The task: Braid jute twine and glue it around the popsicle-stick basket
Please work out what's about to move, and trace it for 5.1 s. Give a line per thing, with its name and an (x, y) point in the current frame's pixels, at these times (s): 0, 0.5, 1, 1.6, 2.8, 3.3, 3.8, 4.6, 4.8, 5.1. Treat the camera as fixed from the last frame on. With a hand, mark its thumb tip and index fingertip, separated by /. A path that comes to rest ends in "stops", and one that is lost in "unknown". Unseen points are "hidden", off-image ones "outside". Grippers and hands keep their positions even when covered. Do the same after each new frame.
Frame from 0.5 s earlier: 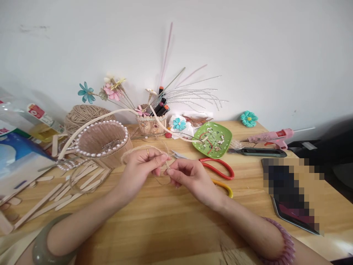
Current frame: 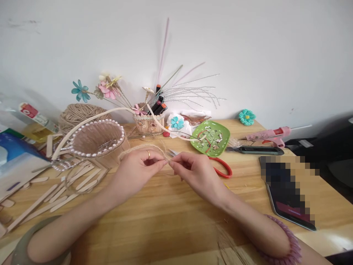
braided jute twine strand: (154, 148) (154, 140) (163, 136) (160, 140) (167, 135) (176, 131) (166, 133) (158, 140) (157, 138) (155, 142)
left hand: (166, 160)/(167, 166) (165, 155)/(164, 159) (169, 163)/(167, 167) (174, 167)/(172, 171) (163, 167)/(174, 159) (164, 171)/(174, 161) (154, 152)/(150, 161) (165, 163)/(165, 172) (166, 161)/(167, 165) (166, 159)/(166, 161)
right hand: (172, 162)/(170, 168) (168, 172)/(162, 176) (165, 168)/(160, 168) (168, 160)/(171, 167) (171, 157)/(168, 159) (173, 155)/(172, 165) (173, 157)/(176, 169) (169, 166)/(169, 172) (174, 164)/(171, 168) (170, 165)/(172, 174)

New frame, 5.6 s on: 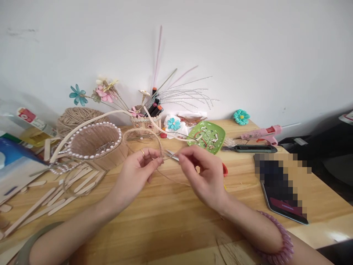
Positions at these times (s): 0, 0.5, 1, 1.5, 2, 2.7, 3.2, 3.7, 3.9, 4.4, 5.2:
braided jute twine strand: (155, 136) (170, 135) (169, 135) (172, 131) (176, 129) (172, 128) (164, 134) (157, 146) (152, 137) (154, 130) (164, 136)
left hand: (164, 159)/(162, 159) (171, 167)/(173, 166) (169, 173)/(171, 172) (168, 166)/(165, 165) (167, 165)/(166, 167) (161, 171)/(168, 168) (165, 165)/(173, 165) (161, 165)/(166, 171) (163, 161)/(162, 167) (166, 159)/(163, 165) (170, 170)/(168, 177)
right hand: (176, 157)/(173, 160) (170, 156)/(171, 170) (170, 155)/(174, 170) (166, 161)/(170, 169) (167, 160)/(172, 169) (167, 158)/(168, 172) (165, 165)/(168, 180) (167, 166)/(167, 172) (171, 161)/(172, 165) (170, 166)/(173, 178) (170, 152)/(167, 162)

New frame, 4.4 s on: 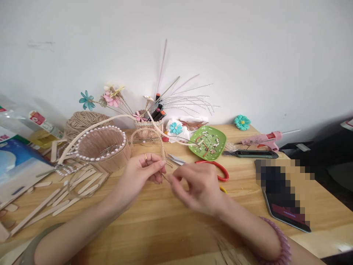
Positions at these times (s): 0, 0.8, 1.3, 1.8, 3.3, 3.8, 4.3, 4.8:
braided jute twine strand: (158, 135) (167, 141) (162, 139) (162, 140) (155, 145) (149, 152) (149, 145) (163, 134)
left hand: (168, 163)/(166, 169) (172, 173)/(170, 181) (169, 168)/(167, 175) (169, 168)/(167, 172) (162, 169)/(173, 169) (168, 167)/(170, 170) (165, 162)/(165, 166) (170, 162)/(168, 171)
right hand: (172, 170)/(175, 181) (173, 156)/(169, 165) (168, 170)/(166, 173) (168, 168)/(169, 175) (169, 166)/(172, 169) (173, 171)/(171, 173) (171, 168)/(169, 175) (165, 174)/(163, 184)

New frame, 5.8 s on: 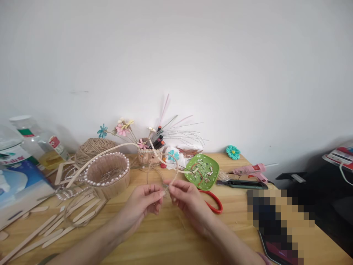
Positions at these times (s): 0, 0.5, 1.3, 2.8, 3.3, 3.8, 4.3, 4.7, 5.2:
braided jute twine strand: (175, 166) (174, 172) (165, 178) (170, 196) (167, 179) (172, 181) (176, 189) stops
pink hot glue gun: (250, 170) (250, 170) (250, 170) (250, 170) (250, 170) (266, 164) (289, 194) (284, 201) (288, 204)
left hand: (168, 191)/(164, 197) (167, 194)/(164, 200) (160, 198)/(158, 198) (188, 229)/(188, 237) (184, 203)/(181, 209) (202, 197)/(200, 201) (218, 187)/(215, 190) (225, 190)/(224, 193) (228, 194)/(228, 197)
right hand: (170, 185)/(166, 182) (164, 194)/(162, 191) (164, 198)/(168, 208) (196, 230)/(197, 246) (264, 184)/(270, 186) (258, 169)/(256, 171) (276, 204)/(274, 207) (274, 210)/(278, 217) (277, 214)/(282, 221)

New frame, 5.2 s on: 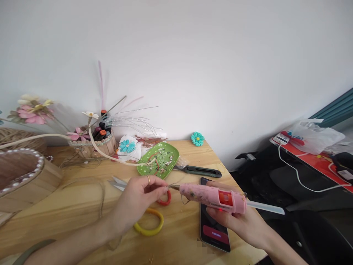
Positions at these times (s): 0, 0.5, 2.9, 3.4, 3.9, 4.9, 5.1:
braided jute twine strand: (103, 189) (102, 190) (102, 186) (91, 216) (84, 231) (44, 260) (44, 262)
pink hot glue gun: (215, 197) (216, 198) (201, 152) (204, 153) (201, 153) (192, 155) (192, 155)
left hand: (167, 188)/(169, 190) (168, 189)/(169, 191) (149, 171)/(149, 173) (139, 180)/(141, 183) (133, 184)/(135, 188) (108, 205)/(103, 217) (102, 213)/(101, 225)
right hand: (206, 206)/(211, 211) (207, 208)/(209, 210) (202, 157)/(198, 155) (206, 156)/(207, 156) unknown

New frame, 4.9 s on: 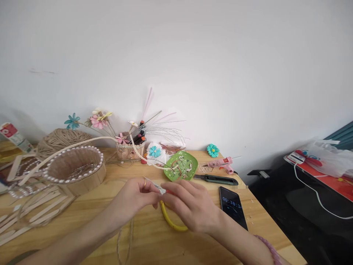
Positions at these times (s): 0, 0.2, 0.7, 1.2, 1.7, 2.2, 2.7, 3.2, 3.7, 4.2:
braided jute twine strand: (131, 225) (127, 228) (160, 198) (160, 196) (136, 176) (135, 175) (134, 174) (131, 184) (137, 174) (138, 174)
left hand: (162, 195)/(160, 203) (157, 201)/(158, 209) (150, 199)/(156, 202) (153, 196)/(157, 195) (156, 202)/(157, 212) (160, 206)/(156, 214) (156, 203)/(158, 207) (145, 228)/(162, 218) (155, 198)/(159, 198) (157, 205)/(160, 208)
right hand: (170, 202)/(162, 200) (164, 191)/(163, 200) (162, 195)/(164, 198) (163, 189)/(167, 197) (172, 200)/(163, 202) (169, 215)/(161, 211) (163, 200)/(165, 211) (161, 212)/(167, 220) (162, 207)/(160, 193) (164, 206)/(160, 201)

